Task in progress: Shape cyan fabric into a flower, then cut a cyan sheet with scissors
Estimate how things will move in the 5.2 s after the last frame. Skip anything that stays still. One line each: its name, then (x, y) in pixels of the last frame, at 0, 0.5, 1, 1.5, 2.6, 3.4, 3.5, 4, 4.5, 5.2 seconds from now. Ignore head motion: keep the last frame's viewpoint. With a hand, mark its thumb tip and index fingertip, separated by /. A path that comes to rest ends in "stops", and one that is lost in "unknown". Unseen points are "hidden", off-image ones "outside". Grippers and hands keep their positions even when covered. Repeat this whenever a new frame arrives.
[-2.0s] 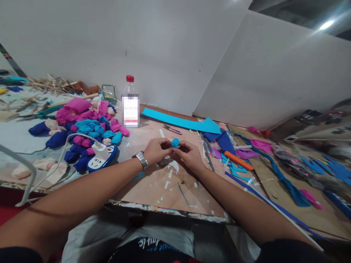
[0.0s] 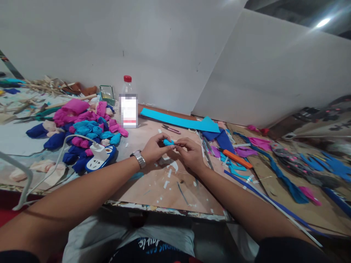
small cyan fabric flower: (168, 143) (169, 144) (169, 145) (168, 145) (168, 143) (170, 143) (170, 144) (169, 144) (174, 142) (157, 139)
left hand: (176, 146)/(170, 143) (176, 147)/(171, 146) (175, 148)/(172, 142) (175, 148)/(173, 143) (175, 148)/(171, 138) (176, 150)/(173, 144) (176, 150)/(173, 143) (177, 148)/(174, 146) (180, 145)/(177, 143) (157, 155)/(151, 131)
right hand: (175, 145)/(173, 144) (174, 146)/(174, 144) (174, 146)/(173, 142) (173, 148)/(175, 144) (172, 148)/(174, 146) (172, 149)/(172, 148) (172, 149)/(172, 147) (172, 150)/(171, 148) (175, 148)/(174, 146) (156, 142)/(159, 145)

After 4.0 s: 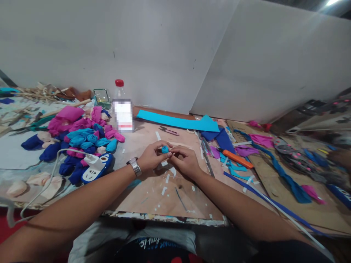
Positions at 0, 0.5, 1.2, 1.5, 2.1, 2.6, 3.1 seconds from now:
small cyan fabric flower: (165, 149) (171, 146) (153, 145) (123, 133) (98, 128) hidden hidden
left hand: (173, 154)/(171, 150) (176, 150)/(173, 148) (151, 165)/(144, 140) (126, 197)/(131, 186) (133, 202)/(136, 193) (134, 199)/(137, 190) (134, 199)/(140, 189)
right hand: (169, 155)/(168, 153) (172, 152)/(171, 151) (151, 150)/(154, 151) (125, 138)/(127, 138) (103, 134)/(104, 134) (111, 136)/(112, 134) (173, 126)/(172, 122)

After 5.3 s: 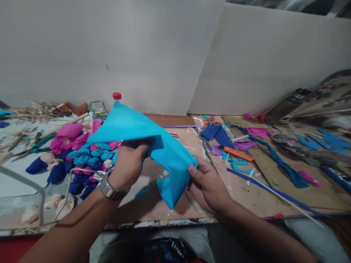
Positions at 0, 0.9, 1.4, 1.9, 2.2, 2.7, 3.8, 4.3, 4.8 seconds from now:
long cyan sheet: (156, 142) (172, 183) (165, 164) (165, 166) (164, 167) (163, 164) (158, 156) stops
pink-handled scissors: (174, 136) hidden hidden (171, 134) (172, 135) (191, 146) (179, 231) (177, 229) (180, 227)
left hand: (154, 141)/(150, 139) (163, 156)/(154, 145) (152, 145)/(146, 132) unknown
right hand: (188, 166)/(179, 156) (174, 146)/(172, 142) (172, 143)/(171, 129) (173, 136)/(170, 133) (173, 136)/(173, 135) (189, 150)/(190, 148) (180, 224)/(168, 216) (179, 222)/(166, 213) (181, 219)/(167, 212)

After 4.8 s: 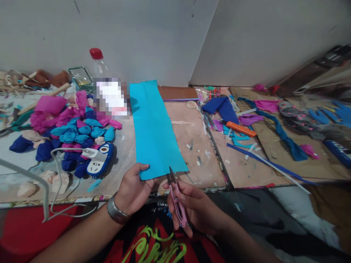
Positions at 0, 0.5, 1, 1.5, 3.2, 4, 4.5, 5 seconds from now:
long cyan sheet: (154, 131) (153, 131) (154, 132) (154, 132) (154, 135) (154, 136) (154, 136) (154, 138)
pink-handled scissors: (177, 197) (177, 194) (177, 194) (176, 194) (178, 192) (177, 189) stops
right hand: (178, 193)/(164, 185) (178, 190)/(166, 185) (178, 192)/(166, 187) (178, 192)/(166, 188) (179, 190)/(167, 185) (176, 186)/(167, 185) (176, 188)/(167, 186) (178, 184)/(175, 201)

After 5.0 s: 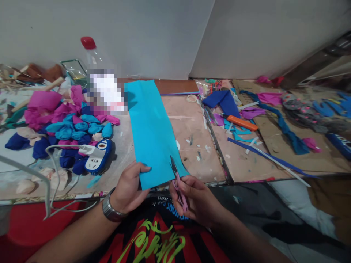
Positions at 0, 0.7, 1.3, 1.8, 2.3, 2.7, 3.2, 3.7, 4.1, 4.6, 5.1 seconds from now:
long cyan sheet: (152, 134) (152, 136) (153, 136) (154, 137) (153, 136) (154, 137) (153, 137) (154, 140) (155, 142) (155, 141) (155, 144)
left hand: (152, 166)/(152, 162) (153, 169)/(152, 166) (152, 169)/(155, 163) (151, 168)/(151, 163) (152, 168)/(151, 164) (152, 169)/(152, 164) (150, 161)/(158, 153) (152, 166)/(159, 157) (154, 171)/(161, 165) (155, 170)/(160, 165) (148, 154)/(160, 156)

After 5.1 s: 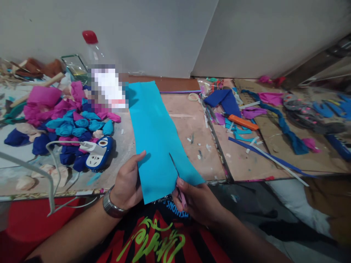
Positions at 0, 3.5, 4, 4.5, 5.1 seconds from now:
long cyan sheet: (157, 142) (161, 151) (161, 151) (163, 155) (165, 159)
left hand: (150, 151)/(162, 153) (150, 175)/(166, 152) (149, 165)/(167, 154) (143, 165)/(168, 156) (150, 178)/(169, 157)

